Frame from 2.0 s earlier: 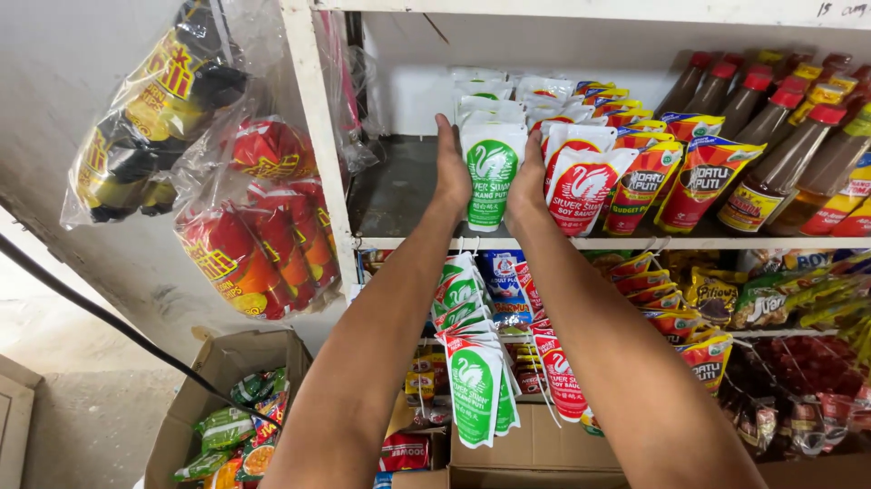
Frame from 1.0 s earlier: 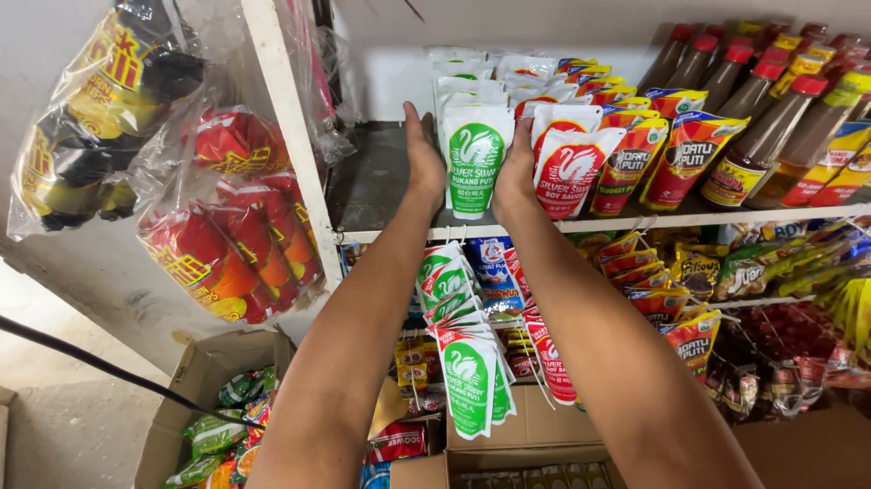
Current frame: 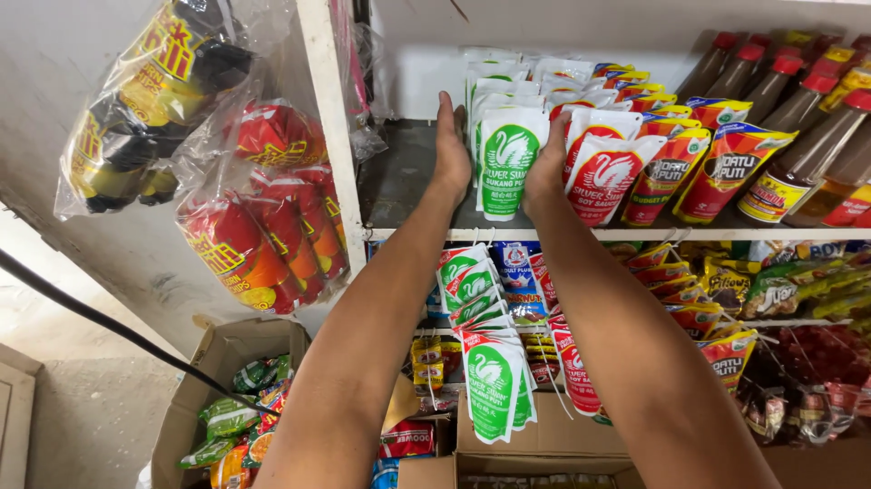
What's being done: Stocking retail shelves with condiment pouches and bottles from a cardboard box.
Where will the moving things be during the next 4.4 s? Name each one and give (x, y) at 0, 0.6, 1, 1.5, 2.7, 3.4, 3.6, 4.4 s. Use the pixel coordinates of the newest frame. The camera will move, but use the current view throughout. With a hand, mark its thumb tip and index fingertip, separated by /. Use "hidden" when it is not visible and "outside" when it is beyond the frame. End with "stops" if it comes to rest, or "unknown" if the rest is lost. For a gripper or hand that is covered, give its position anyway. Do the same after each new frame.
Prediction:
left hand: (439, 95)/(462, 104) (451, 103)/(488, 95) (520, 163)/(457, 110) (505, 198)/(461, 147) (468, 101)/(471, 84) (464, 121)/(473, 120) (465, 118)/(476, 119) (485, 96)/(472, 86)
right hand: (568, 110)/(528, 100) (565, 125)/(521, 113) (564, 132)/(522, 122) (537, 173)/(519, 172) (557, 90)/(551, 72) (534, 115)/(534, 102) (534, 113)/(535, 102) (530, 90)/(524, 81)

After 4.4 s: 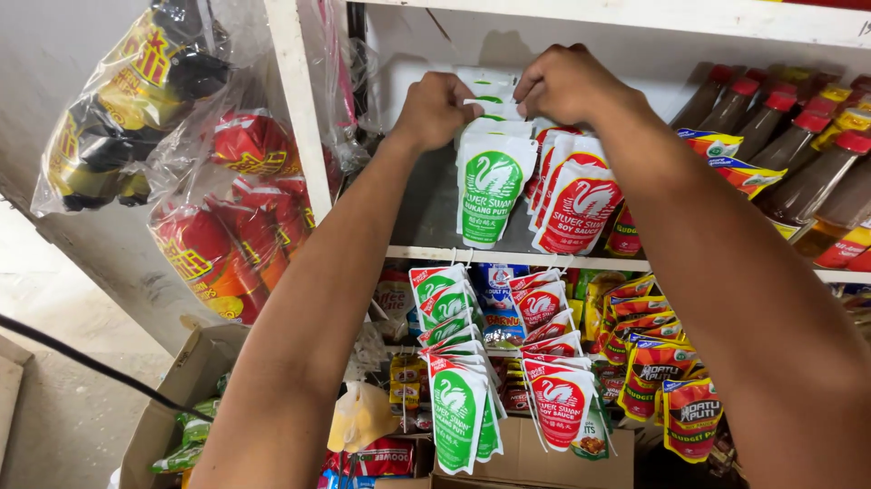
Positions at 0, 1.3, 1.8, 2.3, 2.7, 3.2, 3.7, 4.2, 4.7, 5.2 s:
left hand: (481, 114)/(468, 103) (457, 93)/(462, 91) (460, 97)/(464, 91) (453, 87)/(476, 72) (452, 101)/(469, 79) (455, 95)/(469, 75) (469, 77)/(470, 29) (433, 214)/(422, 241) outside outside
right hand: (526, 110)/(521, 101) (514, 96)/(515, 88) (519, 98)/(517, 92) (527, 81)/(499, 83) (518, 82)/(501, 84) (522, 89)/(505, 74) (541, 106)/(534, 82) (687, 211)/(675, 202) (714, 488)/(589, 452) outside

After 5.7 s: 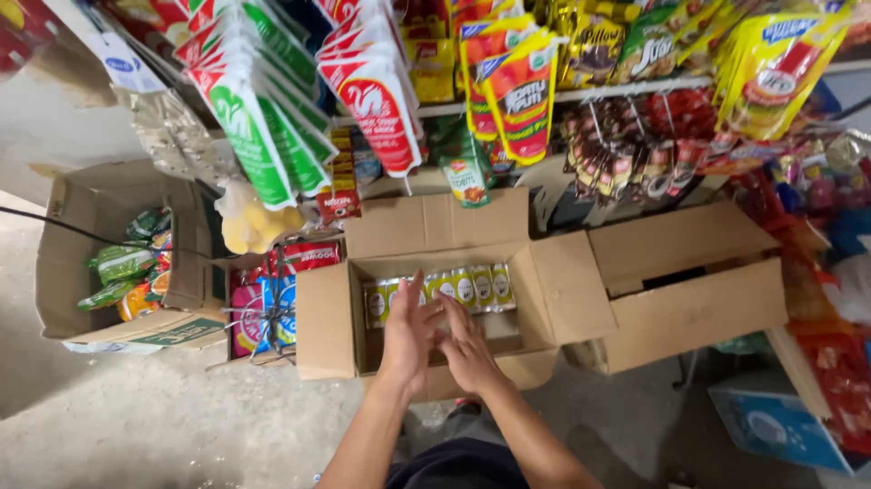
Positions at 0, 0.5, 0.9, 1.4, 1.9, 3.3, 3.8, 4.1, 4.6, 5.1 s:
yellow and silver patis pouch: (501, 283) (501, 283) (501, 283) (501, 283) (501, 283) (530, 282) (438, 262) (381, 280) (290, 281) (147, 189)
yellow and silver patis pouch: (376, 303) (376, 303) (376, 303) (376, 303) (376, 303) (405, 301) (375, 280) (297, 288) (218, 266) (134, 152)
left hand: (400, 281)/(442, 278) (513, 324)/(508, 291) (445, 345)/(421, 320) (456, 324)/(457, 330) (472, 319)/(476, 323) (439, 315)/(434, 316) (365, 279)/(362, 275) (231, 291)/(225, 280) (54, 270)/(29, 258) outside
right hand: (437, 331)/(441, 295) (560, 294)/(505, 307) (546, 309)/(537, 313) (514, 319)/(513, 323) (490, 332)/(487, 336) (535, 307)/(532, 296) (462, 262)/(463, 256) (397, 258)/(398, 258) (282, 255)/(290, 246) (80, 111)/(86, 95)

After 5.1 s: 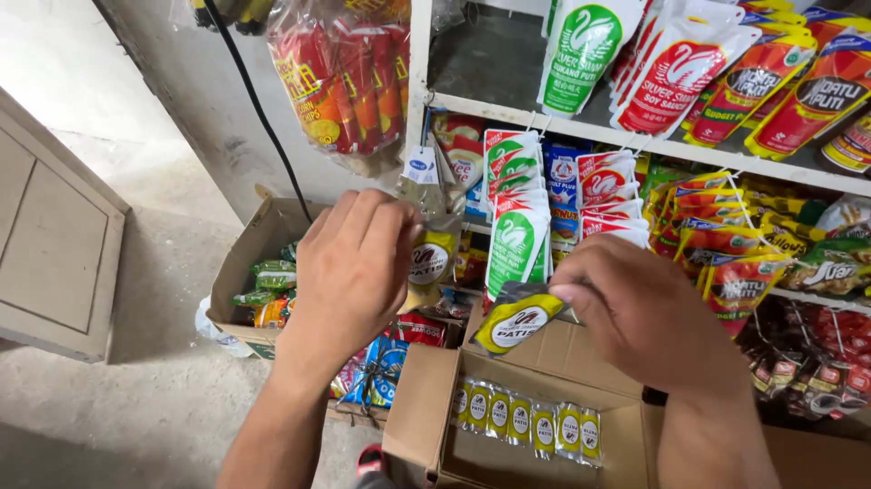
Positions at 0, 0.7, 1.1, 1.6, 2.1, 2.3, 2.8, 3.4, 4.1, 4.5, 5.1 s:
green and white Silver Swan vinegar pouch: (585, 52) (585, 52) (585, 52) (585, 52) (585, 52) (585, 52) (585, 52) (585, 52) (585, 52) (585, 52) (566, 41)
yellow and silver patis pouch: (519, 322) (495, 38) outside outside outside outside outside outside outside outside outside
yellow and silver patis pouch: (429, 258) (396, 209) (397, 202) (410, 211) (417, 218) (430, 208) (495, 17) (513, 18) outside outside (536, 1)
left hand: (413, 232)/(408, 217) (360, 141)/(358, 132) (363, 137)/(357, 127) (385, 155)/(380, 142) (390, 170)/(388, 162) (403, 160)/(402, 146) outside outside outside outside outside
right hand: (559, 292)/(567, 285) outside outside outside outside outside outside outside outside outside outside

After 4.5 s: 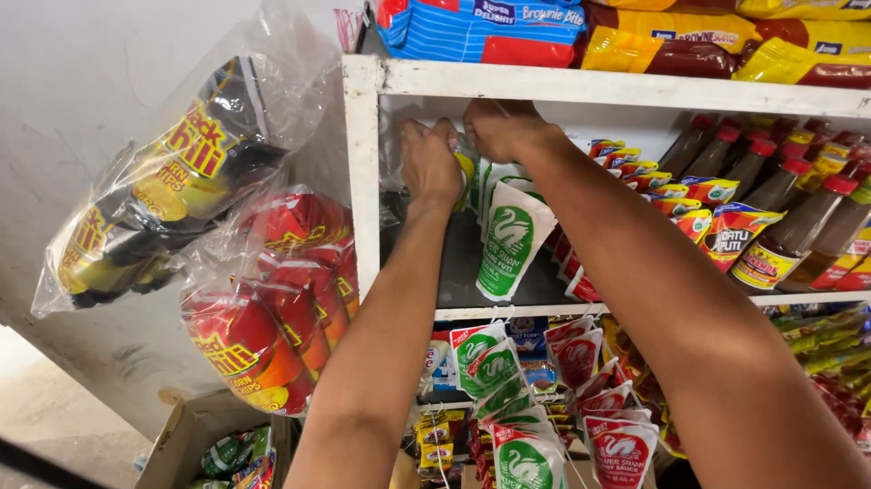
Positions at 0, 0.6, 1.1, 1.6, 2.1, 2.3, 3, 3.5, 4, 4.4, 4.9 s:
green and white Silver Swan vinegar pouch: (510, 240) (514, 247) (540, 256) (549, 259) (531, 249) stops
yellow and silver patis pouch: (460, 167) (457, 182) (457, 182) (457, 182) (445, 150) (444, 146) (457, 169) (435, 143) (423, 142) stops
yellow and silver patis pouch: (463, 174) (471, 208) (462, 196) (455, 185) (448, 175) (452, 178) (437, 172) (427, 171) (424, 175) (419, 171) (419, 164)
left hand: (450, 144)/(454, 143) (478, 216)/(477, 195) (516, 277)/(499, 245) (480, 242)/(474, 223) (442, 179)/(423, 158) (433, 169)/(418, 146) (430, 170)/(418, 160) (411, 162)/(404, 152) (408, 164)/(404, 154) (405, 166)/(385, 146) (406, 169)/(374, 144)
right hand: (476, 144)/(477, 138) (540, 218)/(563, 213) (564, 213)/(565, 204) (556, 207)/(576, 206) (473, 150)/(470, 137) (464, 142)/(462, 124) (438, 134)/(429, 128) (421, 135)/(416, 124) (416, 127)/(412, 115) (419, 151)/(416, 141) (510, 226)/(508, 218)

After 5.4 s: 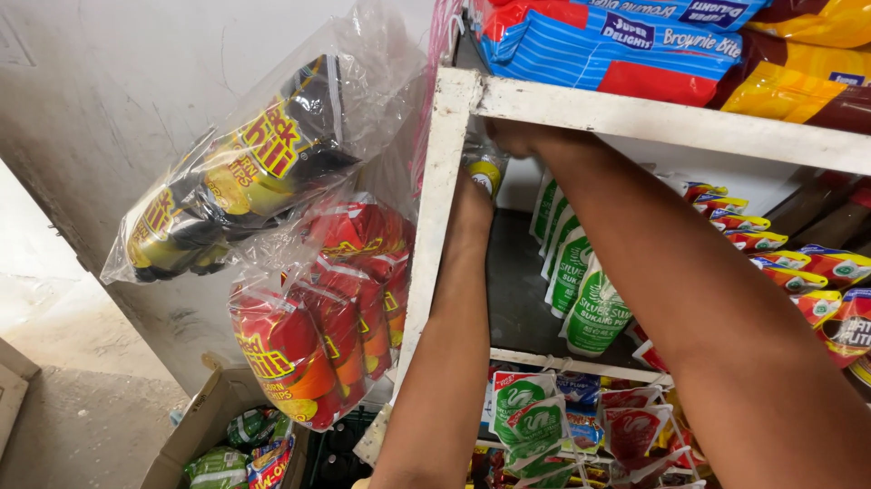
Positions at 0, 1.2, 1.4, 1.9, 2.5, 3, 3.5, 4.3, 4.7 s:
yellow and silver patis pouch: (486, 153) (500, 196) (504, 189) (472, 196) (474, 193) (482, 184) stops
left hand: (468, 181)/(432, 146) (463, 161)/(467, 151) (488, 219)/(503, 190) (497, 312)/(501, 296) (506, 267)/(493, 217) (505, 257)/(486, 202) (507, 258)/(481, 209) (513, 252)/(483, 208) (518, 252)/(484, 208)
right hand: (485, 158)/(486, 153) (505, 164)/(519, 156) (507, 164)/(511, 157) (475, 154)/(478, 153) (476, 155)/(475, 154) (491, 194)/(485, 189) (467, 153)/(460, 149) (482, 159)/(465, 141) (474, 152)/(467, 144)

